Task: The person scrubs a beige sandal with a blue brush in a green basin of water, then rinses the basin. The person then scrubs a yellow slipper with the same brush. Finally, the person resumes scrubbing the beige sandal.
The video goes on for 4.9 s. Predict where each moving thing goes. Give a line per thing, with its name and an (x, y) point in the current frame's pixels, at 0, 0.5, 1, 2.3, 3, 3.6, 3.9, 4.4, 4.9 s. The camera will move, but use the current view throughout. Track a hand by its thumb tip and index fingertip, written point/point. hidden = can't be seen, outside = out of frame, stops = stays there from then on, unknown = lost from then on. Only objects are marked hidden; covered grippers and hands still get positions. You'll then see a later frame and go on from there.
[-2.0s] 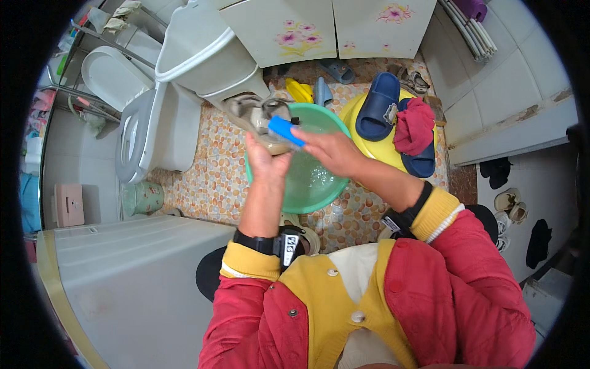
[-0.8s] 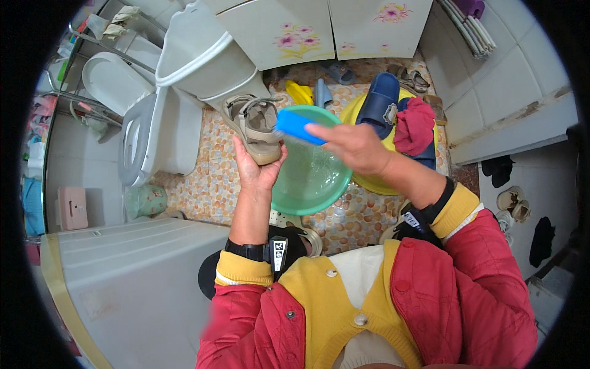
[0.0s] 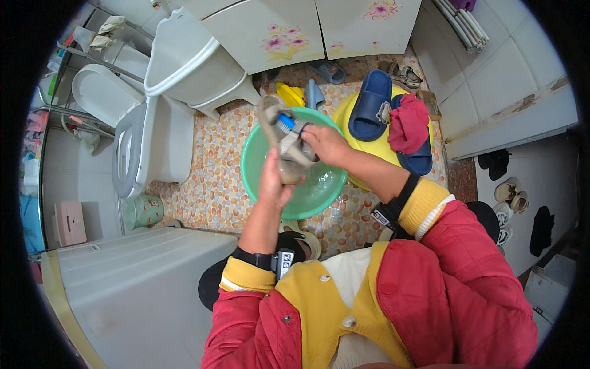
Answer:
beige strap sandal: (284, 140) (261, 147) (289, 179) (293, 162) (291, 153) (289, 155) (285, 164) stops
beige strap sandal: (402, 74) (402, 74) (402, 74) (402, 74) (402, 74) (402, 74) (402, 74) (402, 80) (418, 69)
blue scrub brush with red handle: (288, 123) (317, 141) (263, 134) (326, 129) (324, 136) (367, 91) (431, 67) (406, 90) (421, 72)
left hand: (265, 145)/(284, 142) (254, 155)/(272, 144) (286, 176)/(299, 168) (297, 177)/(279, 160) (300, 182)/(280, 156) (294, 187)/(281, 161) (287, 186)/(277, 166) (285, 198)/(276, 176) (288, 195)/(277, 168)
right hand: (304, 142)/(299, 136) (334, 140)/(319, 134) (282, 146)/(269, 134) (335, 139)/(332, 129) (334, 145)/(330, 136) (376, 107)/(375, 98) (429, 80)/(431, 86) (411, 98)/(415, 97) (434, 79)/(436, 75)

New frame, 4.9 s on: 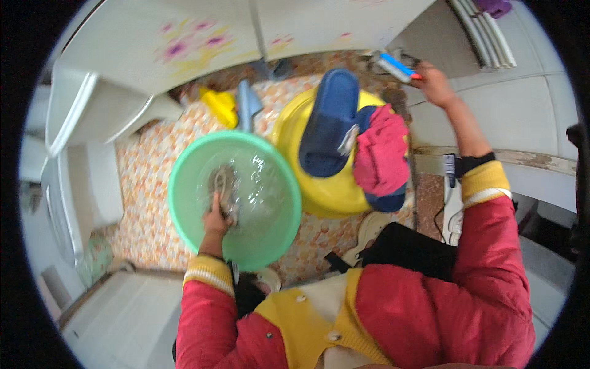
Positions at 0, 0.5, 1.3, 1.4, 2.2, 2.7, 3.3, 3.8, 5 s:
beige strap sandal: (222, 189) (218, 192) (234, 193) stops
beige strap sandal: (395, 66) (439, 140) (257, 207) (245, 204) (227, 218) (219, 218) (216, 221) (225, 220) (199, 207)
blue scrub brush with red handle: (397, 68) (475, 97) (263, 171) (250, 180) (199, 195) (257, 155) (207, 204) (218, 180) (214, 203)
left hand: (233, 220)/(215, 192) (230, 217)/(212, 193) (198, 212)/(199, 209) (207, 208)/(215, 202) (232, 235)/(221, 214) (217, 236)/(222, 224) (199, 221)/(218, 212) (201, 225)/(220, 215) (179, 224)/(204, 207)
right hand: (413, 81)/(417, 75) (479, 128)/(471, 122) (272, 202)/(263, 195) (259, 210)/(251, 200) (219, 209)/(206, 194) (263, 175)/(261, 161) (221, 208)/(210, 195) (228, 190)/(221, 177) (236, 202)/(224, 185)

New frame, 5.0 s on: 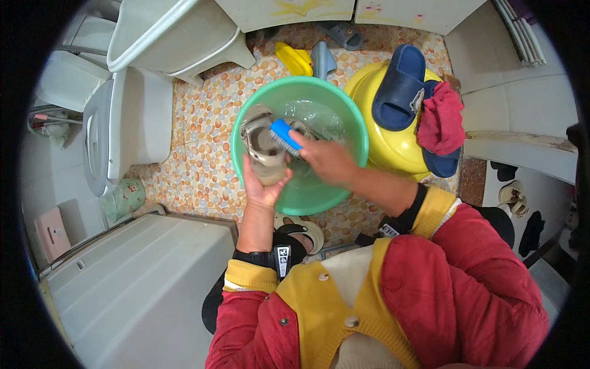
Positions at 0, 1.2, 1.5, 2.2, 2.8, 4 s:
beige strap sandal: (264, 145) (296, 150) (250, 148) (249, 142) (269, 139) (249, 124)
blue scrub brush with red handle: (286, 137) (294, 127) (316, 131) (288, 170) (281, 149) (302, 143)
left hand: (242, 154)/(271, 143) (271, 151)/(295, 147) (230, 152)/(252, 142) (240, 146)/(265, 127) (252, 144)/(276, 129) (237, 138)/(254, 121)
right hand: (308, 139)/(299, 121) (307, 151)/(305, 145) (321, 155)/(308, 138) (302, 182)/(285, 160) (306, 166)/(288, 143) (318, 154)/(306, 122)

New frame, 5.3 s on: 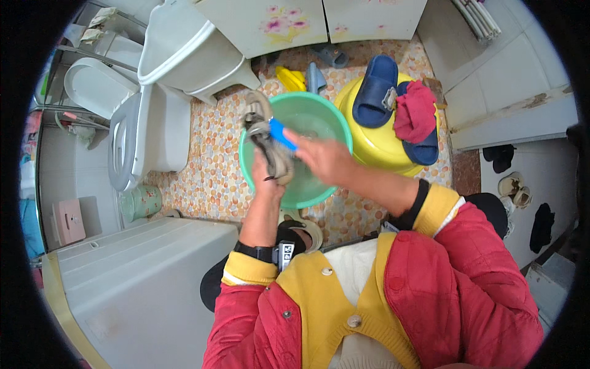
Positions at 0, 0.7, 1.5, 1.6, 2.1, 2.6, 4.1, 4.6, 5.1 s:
beige strap sandal: (297, 144) (297, 144) (297, 147) (298, 145) (308, 140) (308, 162) (308, 148) stops
beige strap sandal: (267, 138) (269, 155) (284, 169) (284, 164) (289, 160) (284, 157) (287, 153) (292, 150) (291, 147)
blue scrub brush with red handle: (282, 136) (334, 102) (302, 131) (302, 128) (313, 162) (303, 147) (309, 139) (301, 138) (302, 133)
left hand: (257, 146)/(273, 139) (266, 160)/(254, 162) (298, 169)/(273, 168) (297, 165)/(270, 161) (301, 181)/(287, 157) (297, 176)/(285, 152) (305, 180)/(287, 150) (303, 178)/(288, 145) (299, 175)/(286, 143)
right hand: (297, 150)/(285, 127) (343, 116)/(339, 100) (310, 147)/(314, 137) (311, 144)/(315, 135) (324, 170)/(326, 160) (306, 174)/(318, 152) (315, 155)/(315, 135) (311, 155)/(312, 135) (309, 152)/(311, 135)

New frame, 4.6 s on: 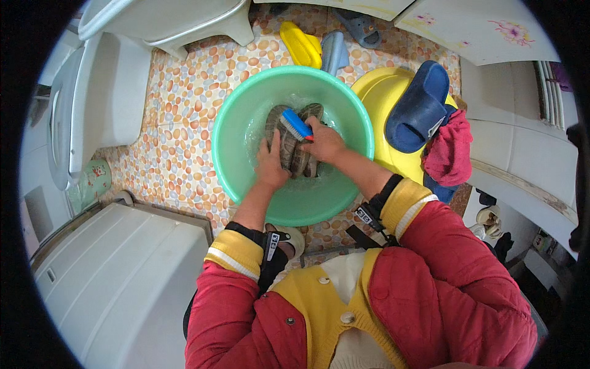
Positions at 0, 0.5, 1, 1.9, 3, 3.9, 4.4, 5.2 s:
beige strap sandal: (307, 148) (307, 146) (310, 150) (343, 173) (330, 180) (346, 162) (346, 167) (333, 201)
beige strap sandal: (280, 137) (280, 133) (278, 135) (235, 138) (239, 152) (265, 128) (275, 129) (276, 159)
blue scrub brush with red handle: (296, 125) (298, 118) (298, 123) (343, 126) (349, 117) (371, 102) (375, 107) (341, 123)
left hand: (289, 173)/(277, 130) (285, 170)/(276, 128) (283, 167)/(273, 128) (248, 199)/(200, 134) (217, 212)/(245, 150) (282, 189)/(221, 146) (274, 194)/(225, 180) (255, 206)/(280, 165)
right hand: (305, 149)/(310, 123) (303, 144)/(310, 122) (306, 142)/(309, 124) (343, 161)/(359, 132) (339, 166)/(346, 129) (356, 138)/(372, 114) (355, 148)/(374, 118) (329, 162)/(336, 124)

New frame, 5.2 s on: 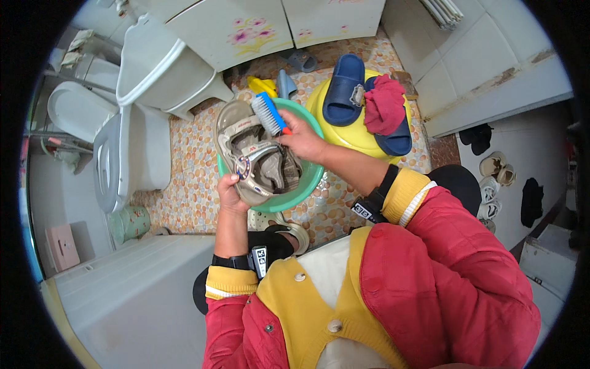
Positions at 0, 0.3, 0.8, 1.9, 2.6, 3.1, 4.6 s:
beige strap sandal: (284, 164) (289, 159) (316, 107) (297, 109) stops
beige strap sandal: (247, 152) (258, 156) (296, 119) (294, 88) stops
blue scrub brush with red handle: (269, 114) (287, 116) (327, 88) (316, 78) (324, 29) outside hidden
green plastic basin: (271, 155) (271, 155) (271, 155) (260, 164) (181, 155) (107, 135) (86, 55)
left hand: (233, 175)/(249, 154) (253, 173)/(257, 151) (259, 150)/(252, 145) (228, 204)/(227, 195) (161, 213)/(155, 198) (73, 183)/(75, 176) (71, 70)/(65, 77)
right hand: (272, 139)/(268, 117) (274, 144)/(274, 129) (305, 112)/(317, 98) (311, 84)/(316, 85) (340, 47)/(327, 36) outside unknown

